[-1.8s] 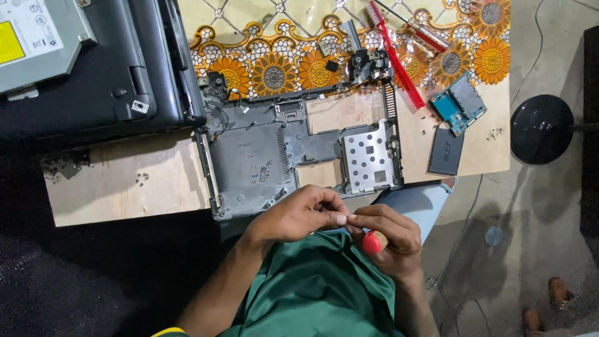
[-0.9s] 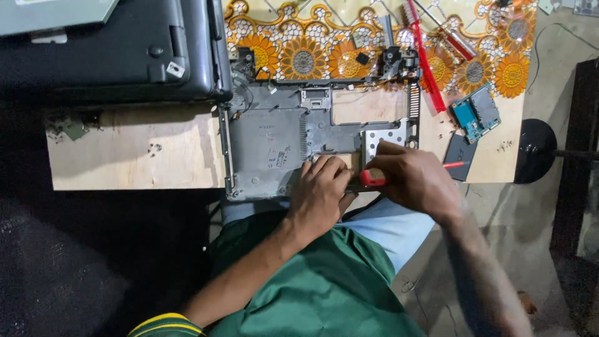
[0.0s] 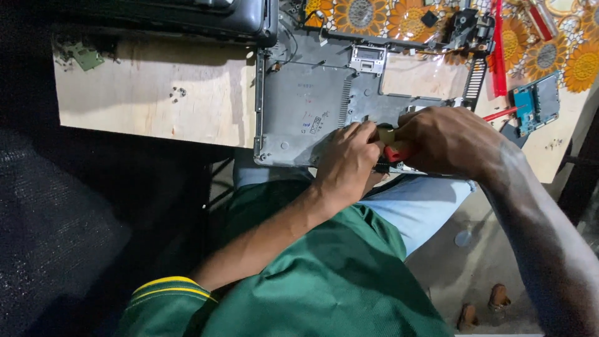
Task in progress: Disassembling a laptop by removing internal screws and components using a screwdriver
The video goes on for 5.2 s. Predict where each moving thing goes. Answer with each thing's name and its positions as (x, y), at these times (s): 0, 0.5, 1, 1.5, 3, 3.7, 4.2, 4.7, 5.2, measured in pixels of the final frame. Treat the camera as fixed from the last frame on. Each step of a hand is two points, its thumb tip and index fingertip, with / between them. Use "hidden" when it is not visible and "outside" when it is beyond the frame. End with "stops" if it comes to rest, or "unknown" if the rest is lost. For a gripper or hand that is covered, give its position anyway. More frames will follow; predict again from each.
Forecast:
red screwdriver with tan grip: (404, 147) (397, 150) (395, 147) (397, 146) (443, 199) (441, 199) (442, 199) (443, 200) (437, 196)
left hand: (383, 169)/(376, 158) (381, 171)/(377, 146) (381, 174)/(381, 143) (381, 173)/(381, 144) (379, 176)/(390, 154) stops
right hand: (400, 150)/(407, 156) (395, 148)/(403, 148) (392, 147)/(402, 152) (403, 149)/(406, 150) (431, 202)/(473, 190) (429, 199)/(470, 189) (431, 201)/(472, 189) (432, 202)/(474, 192) (423, 198)/(461, 189)

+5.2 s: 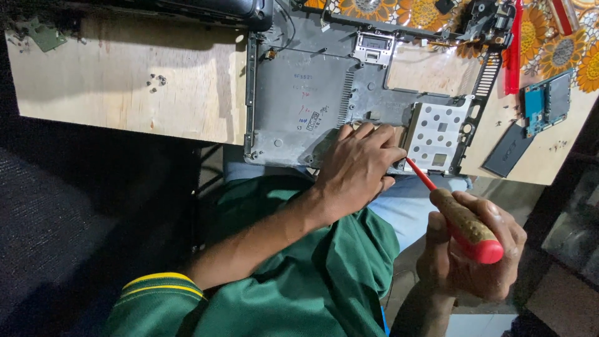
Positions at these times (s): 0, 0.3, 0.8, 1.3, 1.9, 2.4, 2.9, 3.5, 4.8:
right hand: (438, 212)/(482, 206) (438, 211)/(485, 204) (442, 213)/(492, 205) (444, 203)/(495, 189) stops

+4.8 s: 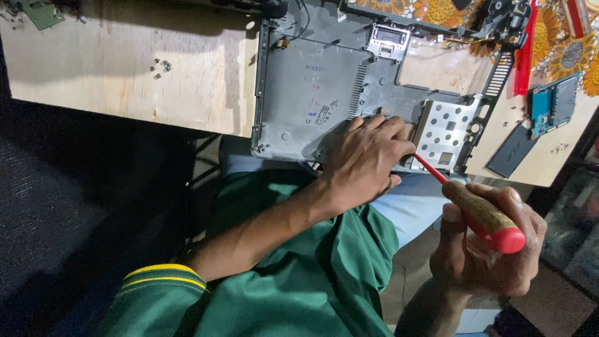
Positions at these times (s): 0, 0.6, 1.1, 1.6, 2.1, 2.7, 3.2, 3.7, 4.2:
red screwdriver with tan grip: (470, 204) (466, 202) (467, 198) (462, 193) (490, 212) (462, 199) (453, 193) (455, 192) (454, 182)
left hand: (395, 176)/(408, 152) (393, 169)/(406, 153) (394, 168)/(403, 154) (394, 164)/(406, 150) (398, 176)/(406, 149) (420, 138)/(410, 149) (412, 143)/(412, 149) (418, 150)/(415, 152) (416, 152)/(413, 155)
right hand: (451, 204)/(510, 191) (448, 201)/(502, 187) (450, 193)/(502, 181) (444, 185)/(496, 174) (475, 204)/(513, 193) (439, 178)/(463, 167) (437, 175)/(461, 160) (437, 175)/(463, 160) (430, 166)/(465, 152)

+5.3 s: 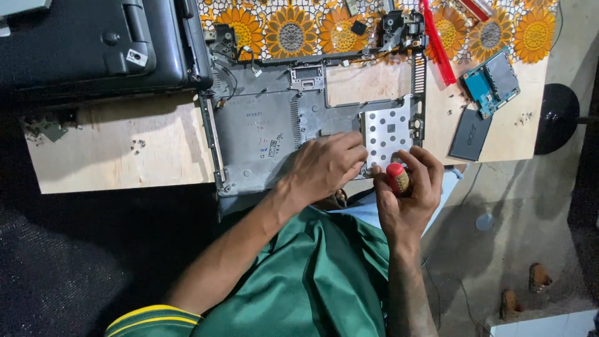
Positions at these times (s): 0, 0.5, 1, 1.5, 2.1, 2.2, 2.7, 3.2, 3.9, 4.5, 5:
red screwdriver with tan grip: (399, 179) (399, 179) (399, 177) (399, 177) (400, 177) (400, 177) (402, 177) (401, 179) (443, 207) (416, 178) (413, 176)
left hand: (363, 157)/(355, 159) (365, 155)/(359, 161) (364, 161)/(357, 165) (365, 161)/(354, 165) (363, 163)/(356, 164) (361, 164)/(356, 164) (354, 163)/(360, 161) stops
right hand: (376, 170)/(400, 150) (380, 168)/(401, 151) (379, 167)/(399, 151) (380, 169)/(399, 151) (381, 168)/(401, 152) (381, 168)/(401, 152) (380, 170)/(402, 152) (380, 169)/(403, 151) (439, 223)/(478, 189) (410, 181)/(450, 157) (407, 181)/(443, 155)

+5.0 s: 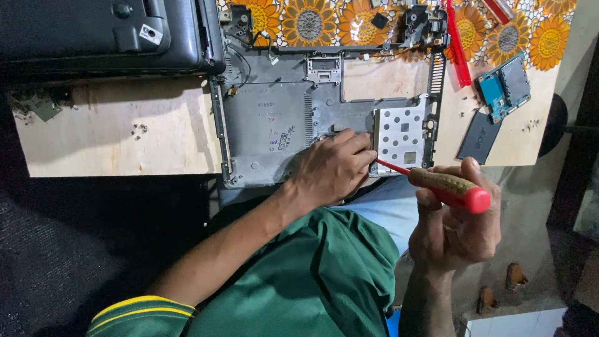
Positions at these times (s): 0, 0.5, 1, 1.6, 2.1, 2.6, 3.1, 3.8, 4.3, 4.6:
red screwdriver with tan grip: (434, 183) (430, 186) (435, 184) (436, 198) (421, 201) (416, 199) (412, 203) (409, 200) stops
left hand: (365, 160)/(367, 158) (364, 159)/(366, 157) (368, 166)/(375, 146) (364, 178)/(387, 128) stops
right hand: (427, 187)/(469, 162) (414, 189)/(459, 169) (468, 204)/(491, 198) (464, 230)/(497, 230) (439, 240)/(477, 243) (437, 224)/(463, 230) (423, 229)/(452, 238) (428, 255)/(447, 227) (426, 232)/(452, 237) (407, 237)/(448, 234)

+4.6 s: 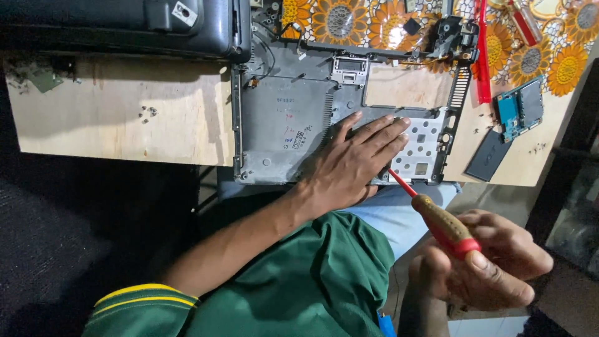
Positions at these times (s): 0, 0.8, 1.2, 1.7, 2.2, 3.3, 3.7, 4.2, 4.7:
red screwdriver with tan grip: (435, 217) (437, 221) (436, 218) (438, 221) (438, 219) (441, 213) (442, 214) (506, 302) (452, 256)
left hand: (374, 186)/(405, 135) (373, 189)/(406, 139) (372, 190)/(404, 138) (373, 190)/(405, 138) (373, 188)/(404, 137) (371, 189)/(405, 138) (374, 186)/(407, 138) (372, 188)/(420, 140) (373, 187)/(418, 145)
right hand: (433, 253)/(478, 255) (433, 237)/(487, 258) (438, 239)/(487, 255) (441, 248)/(483, 259) (450, 254)/(484, 262) (449, 236)/(494, 253) (437, 235)/(484, 251) (598, 327)/outside (501, 240)/(500, 230)

